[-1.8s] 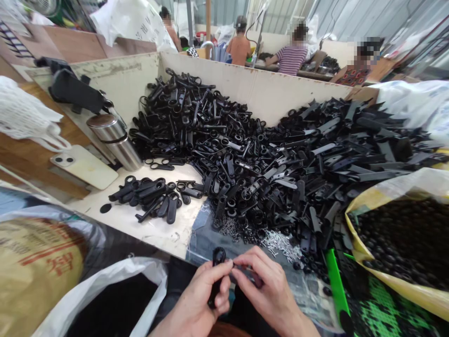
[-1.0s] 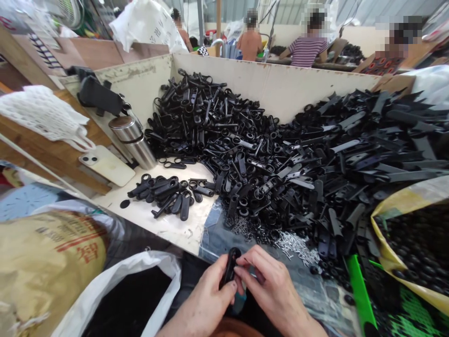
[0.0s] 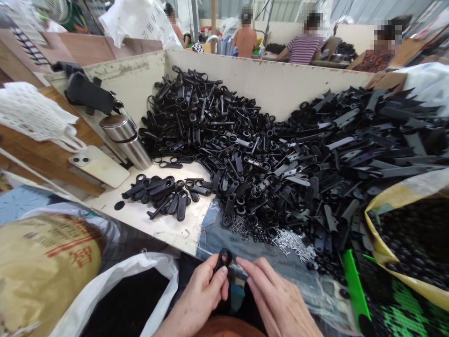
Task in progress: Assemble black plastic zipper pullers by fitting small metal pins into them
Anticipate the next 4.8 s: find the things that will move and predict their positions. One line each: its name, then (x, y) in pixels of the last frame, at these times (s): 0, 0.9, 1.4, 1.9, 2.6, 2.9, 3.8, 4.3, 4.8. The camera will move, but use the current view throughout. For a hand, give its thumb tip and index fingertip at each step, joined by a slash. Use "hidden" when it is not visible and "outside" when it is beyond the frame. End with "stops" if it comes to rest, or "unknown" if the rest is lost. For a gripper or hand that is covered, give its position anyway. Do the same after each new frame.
black plastic ring-ended puller: (223, 263) (224, 259) (224, 260) (226, 258) (229, 255) (227, 253) (225, 252) (231, 266) (232, 266)
right hand: (253, 282)/(236, 261) (250, 272)/(232, 259) (243, 274)/(230, 263) (242, 268)/(232, 264) (235, 263)/(229, 249) (230, 256)/(225, 247) (250, 268)/(236, 269) (239, 275)/(236, 305) (239, 273)/(237, 302)

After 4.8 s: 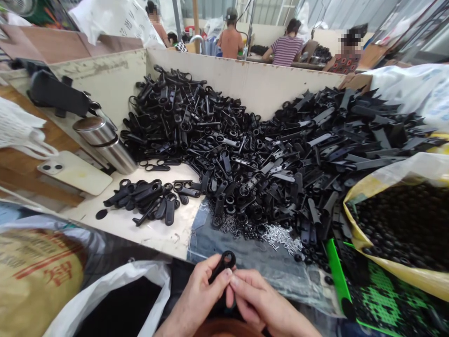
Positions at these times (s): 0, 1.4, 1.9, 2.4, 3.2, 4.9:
black plastic ring-ended puller: (224, 268) (221, 262) (212, 258) (202, 253) (198, 248) (208, 248)
thin metal pin tool: hidden hidden (288, 228) (292, 208) hidden hidden
left hand: (235, 269)/(233, 277) (230, 268)/(227, 259) unknown
right hand: (230, 274)/(229, 304) (235, 279)/(227, 263) (291, 234)/(284, 225) (302, 211)/(295, 212) (217, 267)/(211, 249) (226, 264)/(221, 251)

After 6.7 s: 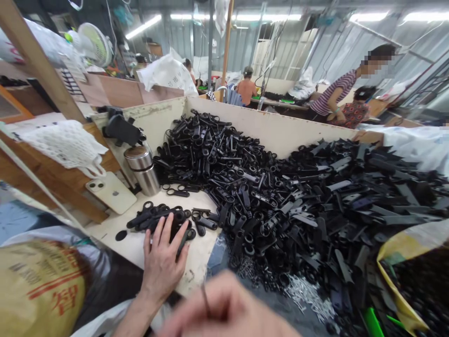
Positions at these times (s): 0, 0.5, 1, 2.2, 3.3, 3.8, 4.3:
black plastic ring-ended puller piece: hidden hidden hidden (268, 304) (241, 305) (246, 321) (248, 330)
black plastic mating piece: hidden hidden hidden hidden (278, 295) (261, 321) (259, 326)
left hand: (185, 241)/(189, 222) (183, 242)/(187, 223) (190, 221)/(196, 214) (245, 254)/(243, 249) (255, 306)/(248, 296) (256, 333)/(258, 307) outside/(261, 321)
right hand: (189, 294)/(189, 271) (208, 226)/(208, 226) (245, 222)/(243, 235) (271, 300)/(261, 321) (277, 296)/(275, 285) (271, 331)/(258, 307) outside/(258, 316)

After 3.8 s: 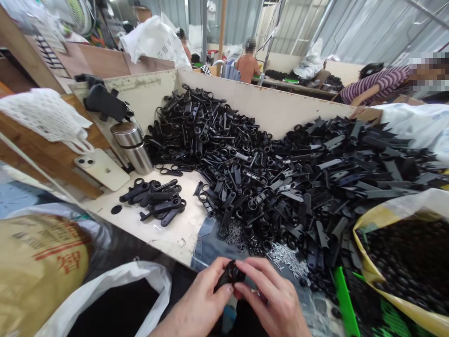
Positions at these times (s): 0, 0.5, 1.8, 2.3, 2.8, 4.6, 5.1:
thin metal pin tool: hidden hidden hidden hidden (259, 275) hidden (246, 260)
black plastic ring-ended puller piece: (227, 276) (227, 282) (229, 285) (234, 293) (228, 279) hidden hidden
left hand: (234, 284)/(239, 266) (232, 290)/(240, 276) (238, 288)/(242, 286) (240, 294)/(248, 287) (225, 290)/(232, 266) unknown
right hand: (246, 281)/(237, 264) (242, 287)/(236, 270) (243, 294)/(237, 281) (245, 298)/(250, 273) (237, 276)/(234, 268) (244, 248)/(241, 257) (256, 256)/(244, 252)

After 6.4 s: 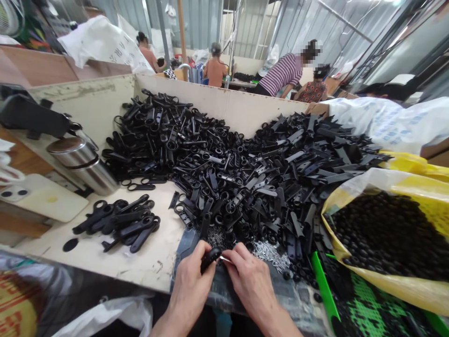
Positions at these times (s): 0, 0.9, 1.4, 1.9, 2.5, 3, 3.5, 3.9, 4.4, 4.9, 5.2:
thin metal pin tool: (225, 259) (234, 262) (233, 272) (233, 283) (234, 273) (220, 265) hidden hidden hidden (234, 272) (235, 275)
black plastic ring-ended puller piece: (210, 259) (199, 276) (188, 270) (198, 302) (184, 283) (187, 272) (196, 265) (186, 275) (190, 282) (195, 287) (196, 288)
left hand: (214, 258)/(213, 260) (209, 270)/(204, 279) (201, 264)/(197, 264) (208, 296)/(204, 309) (205, 283)/(197, 283) (203, 269)/(200, 268) (208, 263)/(207, 261) (205, 275)/(200, 273) (210, 280)/(204, 276) (215, 285)/(209, 281) (216, 288)/(211, 283)
right hand: (227, 253)/(222, 256) (213, 266)/(215, 274) (211, 269)/(207, 267) (212, 294)/(214, 306) (209, 282)/(211, 291) (219, 261)/(216, 267) (228, 268)/(223, 271) (233, 269)/(229, 275) (228, 269)/(226, 279) (218, 282)/(218, 295) (218, 285)/(218, 299)

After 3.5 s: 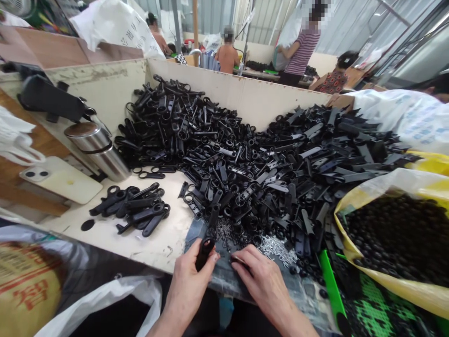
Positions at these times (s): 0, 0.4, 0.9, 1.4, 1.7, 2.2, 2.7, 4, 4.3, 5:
thin metal pin tool: hidden hidden hidden (243, 262) (244, 265) hidden hidden hidden hidden (222, 277)
black plastic ring-ended puller piece: (204, 253) (195, 261) (199, 268) (204, 272) (205, 273) (208, 266) (217, 266) (221, 274) (219, 270) (211, 270)
left hand: (216, 252)/(215, 249) (214, 262)/(208, 260) (218, 267)/(212, 264) (223, 273)/(217, 268) (224, 276)/(218, 271) (229, 267)/(222, 259) (237, 265)/(229, 256) (231, 288)/(231, 267) (227, 276)/(228, 282) (220, 268)/(218, 275)
right hand: (236, 258)/(230, 260) (241, 260)/(236, 264) (236, 259)/(234, 268) (227, 270)/(226, 282) (227, 273)/(226, 286) (233, 275)/(226, 278) (239, 277)/(233, 278) (230, 274)/(225, 285) (233, 279)/(221, 271) (241, 291)/(221, 275)

